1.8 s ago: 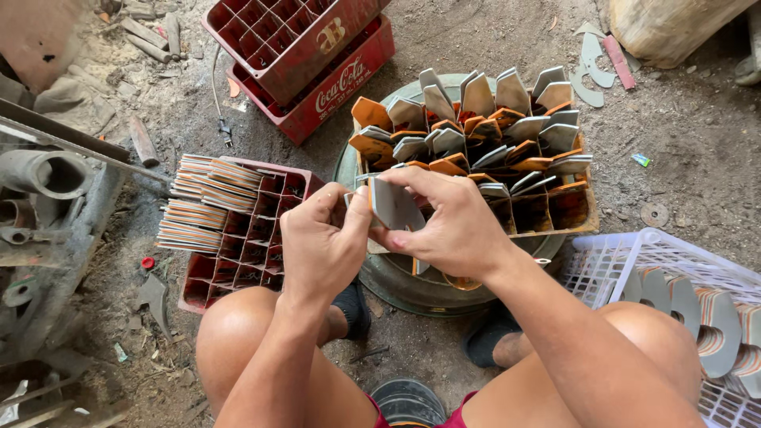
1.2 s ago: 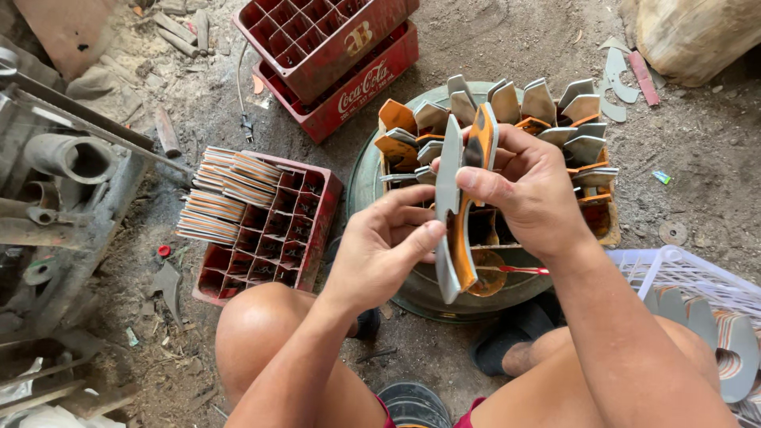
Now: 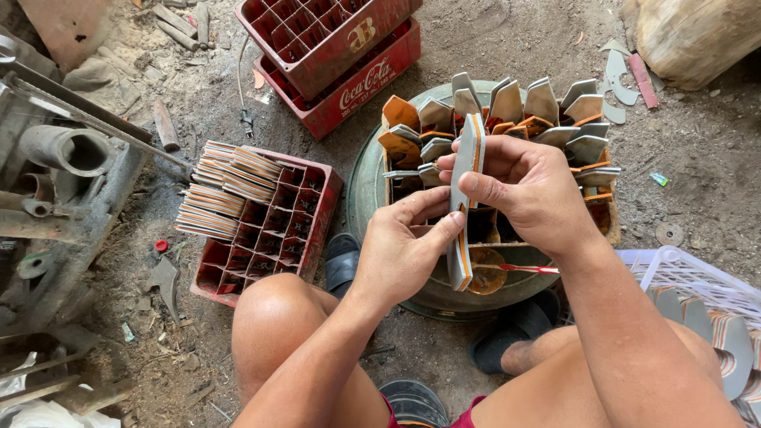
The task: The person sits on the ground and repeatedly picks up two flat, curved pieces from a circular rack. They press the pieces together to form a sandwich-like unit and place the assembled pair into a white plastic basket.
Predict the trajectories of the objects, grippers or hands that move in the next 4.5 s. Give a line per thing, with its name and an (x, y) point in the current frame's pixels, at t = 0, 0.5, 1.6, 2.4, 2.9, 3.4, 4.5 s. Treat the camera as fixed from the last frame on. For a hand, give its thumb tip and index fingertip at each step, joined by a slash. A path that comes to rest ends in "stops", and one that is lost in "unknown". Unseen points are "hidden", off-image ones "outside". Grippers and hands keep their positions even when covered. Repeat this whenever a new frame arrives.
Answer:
grey and orange layered curved piece: (465, 196) (469, 201) (480, 207) (499, 214) (506, 209) (495, 197) outside
left hand: (459, 219)/(456, 191) (466, 222)/(463, 191) (473, 235)/(478, 233) (466, 218)/(488, 270) (462, 207)/(491, 254) (455, 199)/(482, 246) (399, 267)/(387, 271)
right hand: (462, 180)/(455, 144) (462, 177)/(457, 152) (472, 213)/(478, 119) (560, 87)/(515, 161) (572, 61)/(532, 164) (542, 87)/(489, 155) outside

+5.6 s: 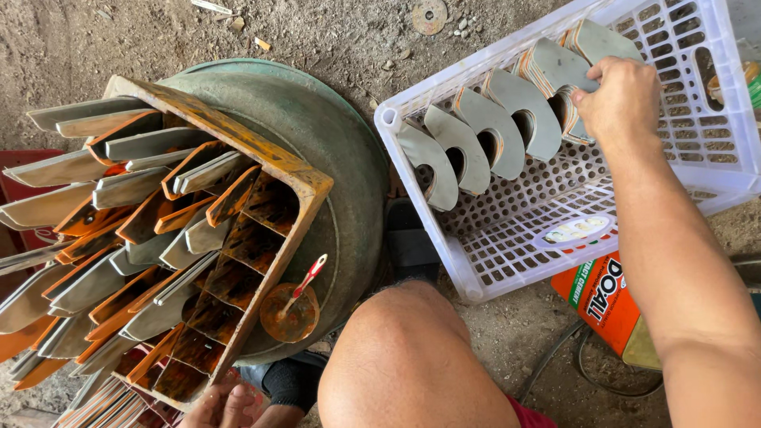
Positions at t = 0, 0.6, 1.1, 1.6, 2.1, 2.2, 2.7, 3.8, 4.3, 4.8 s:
orange curved piece with grey backing: hidden hidden (192, 339) (192, 339) (192, 339) (192, 339) (192, 339) (192, 339) (194, 345) (141, 360)
left hand: (239, 386)/(236, 383) (241, 388)/(236, 386) outside outside outside outside outside outside outside outside

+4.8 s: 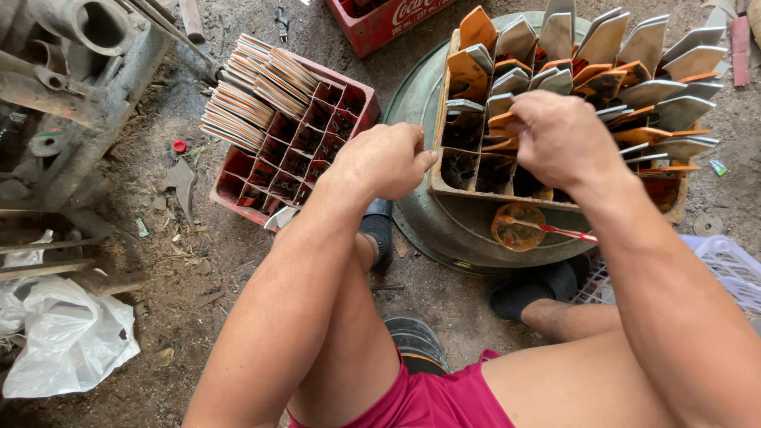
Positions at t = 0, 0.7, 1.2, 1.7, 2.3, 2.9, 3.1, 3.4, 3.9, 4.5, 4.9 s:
orange curved piece with grey backing: (503, 121) (557, 101) (547, 106) (538, 101) (529, 122) (527, 125) (536, 120) (545, 125) (555, 151) (564, 132) (488, 57)
left hand: (435, 155)/(416, 157) (538, 146)/(542, 114) (543, 145)/(540, 120) (550, 126)/(550, 114) (564, 133)/(567, 134) (560, 142)/(556, 136) (549, 123)/(556, 134) (549, 108)/(555, 179) (576, 133)/(567, 202) (563, 130)/(568, 187) (524, 62)/(529, 121)
right hand: (522, 123)/(518, 119) (628, 61)/(616, 15) (604, 55)/(590, 10) (596, 59)/outside (569, 123)/outside (580, 76)/(562, 38) (608, 66)/(586, 22) outside/(631, 31) outside/(667, 56) outside/(676, 53) (604, 37)/(592, 10)

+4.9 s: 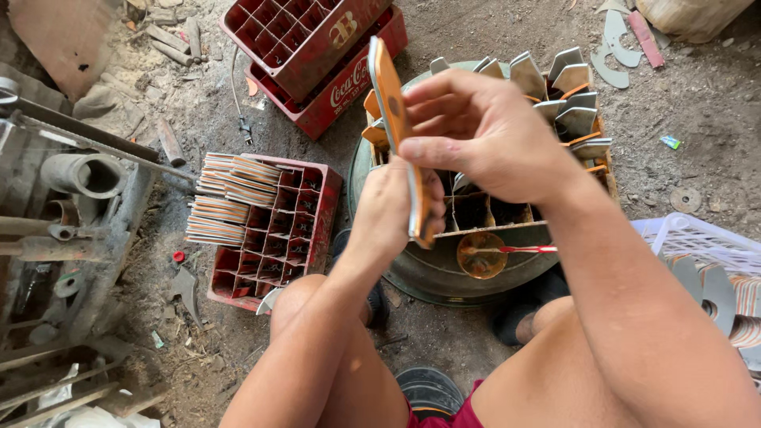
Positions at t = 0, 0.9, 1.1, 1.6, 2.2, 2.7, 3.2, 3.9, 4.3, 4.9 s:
orange curved piece with grey backing: (398, 131) (428, 308) (425, 310) (400, 307) (428, 270) (442, 277) (506, 238) (572, 242) (579, 234) (470, 242)
grey curved flat piece: hidden (422, 182) (422, 182) (422, 182) (422, 182) (422, 182) (422, 182) hidden hidden (457, 268)
left hand: (398, 144)/(424, 182) (406, 194)/(398, 203) (388, 207)/(380, 213) (369, 205)/(362, 212) (382, 310)/(390, 271) (360, 296)/(366, 283) (396, 236)/(384, 230) (410, 183)/(418, 177) (404, 193)/(423, 178) (422, 232)/(428, 224)
right hand: (422, 128)/(414, 108) (472, 338)/(473, 329) (449, 332)/(463, 323) (433, 321)/(437, 315) (496, 244)/(483, 233) (499, 251)/(484, 243) (552, 243)/(552, 237) (572, 206)/(580, 193) (566, 208)/(573, 193) (453, 276)/(433, 242)

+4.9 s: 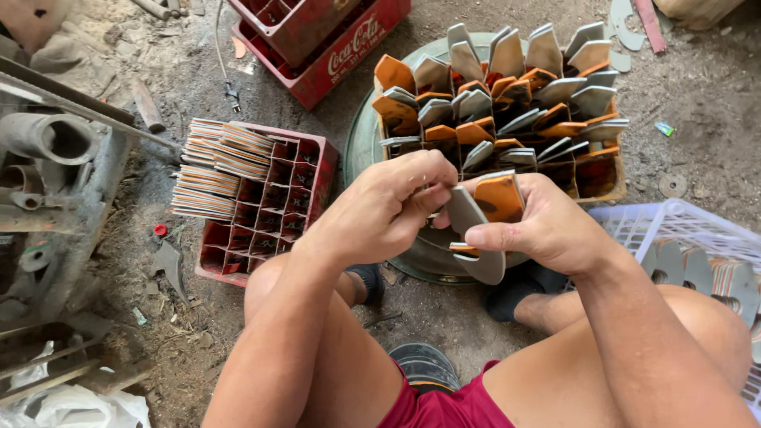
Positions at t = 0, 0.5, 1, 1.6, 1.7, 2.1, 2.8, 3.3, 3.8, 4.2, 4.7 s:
orange curved piece with grey backing: (497, 200) (549, 123) (462, 122) (482, 153) (482, 154) (483, 160) (480, 162) (484, 158) (486, 151) (497, 157) (493, 120)
grey curved flat piece: (473, 232) (493, 198) (480, 162) (491, 152) (491, 152) (486, 162) (485, 160) (489, 155) (490, 154) (505, 154) (509, 118)
left hand: (441, 190)/(449, 181) (454, 196)/(500, 225) (450, 177)/(461, 179) (471, 184)/(481, 179) (474, 184)/(483, 179) (477, 189)/(486, 191) (481, 195)/(490, 188) (484, 191)/(493, 187) (485, 190)/(489, 185) (450, 155)/(487, 193) (447, 135)/(475, 183)
right hand: (472, 238)/(447, 204) (531, 149)/(472, 124) (483, 137)/(489, 91) (494, 132)/(490, 85) (494, 133)/(490, 86) (482, 185)/(495, 43) (469, 171)/(462, 60) (471, 166)/(468, 61) (527, 116)/(492, 14) (563, 2)/(512, 94) outside/(488, 74)

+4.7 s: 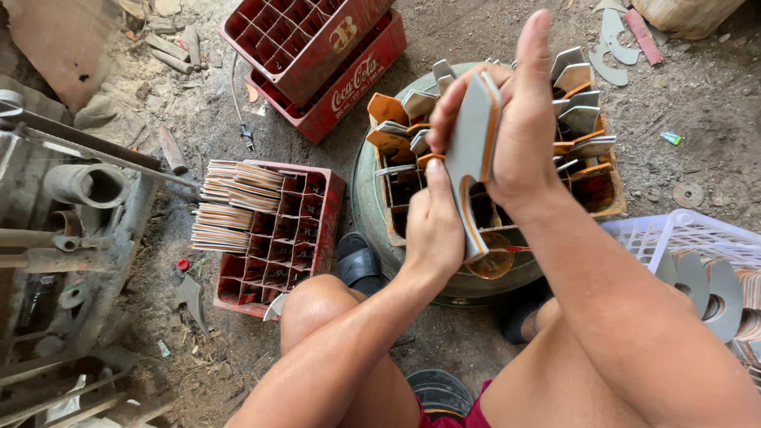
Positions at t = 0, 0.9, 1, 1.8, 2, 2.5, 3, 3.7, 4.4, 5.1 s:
orange curved piece with grey backing: (472, 155) (461, 161) (462, 154) (481, 197) (437, 168) (665, 143) outside (692, 310) (700, 308) hidden
left hand: (436, 166)/(469, 210) (393, 154)/(460, 202) (391, 153)/(460, 191) (459, 178)/(473, 235) (434, 156)/(450, 210) (473, 185)/(484, 199) (374, 203)/(379, 214) (368, 214)/(358, 224) (405, 231)/(396, 236) (385, 257)/(409, 238)
right hand: (551, 29)/(462, 113) (550, 30)/(466, 116) (556, 27)/(469, 108) (528, 35)/(492, 129) (475, 110)/(443, 120) (679, 182)/(695, 109) outside (688, 328)/(699, 327) (701, 325)/(714, 325) (537, 157)/(523, 139)

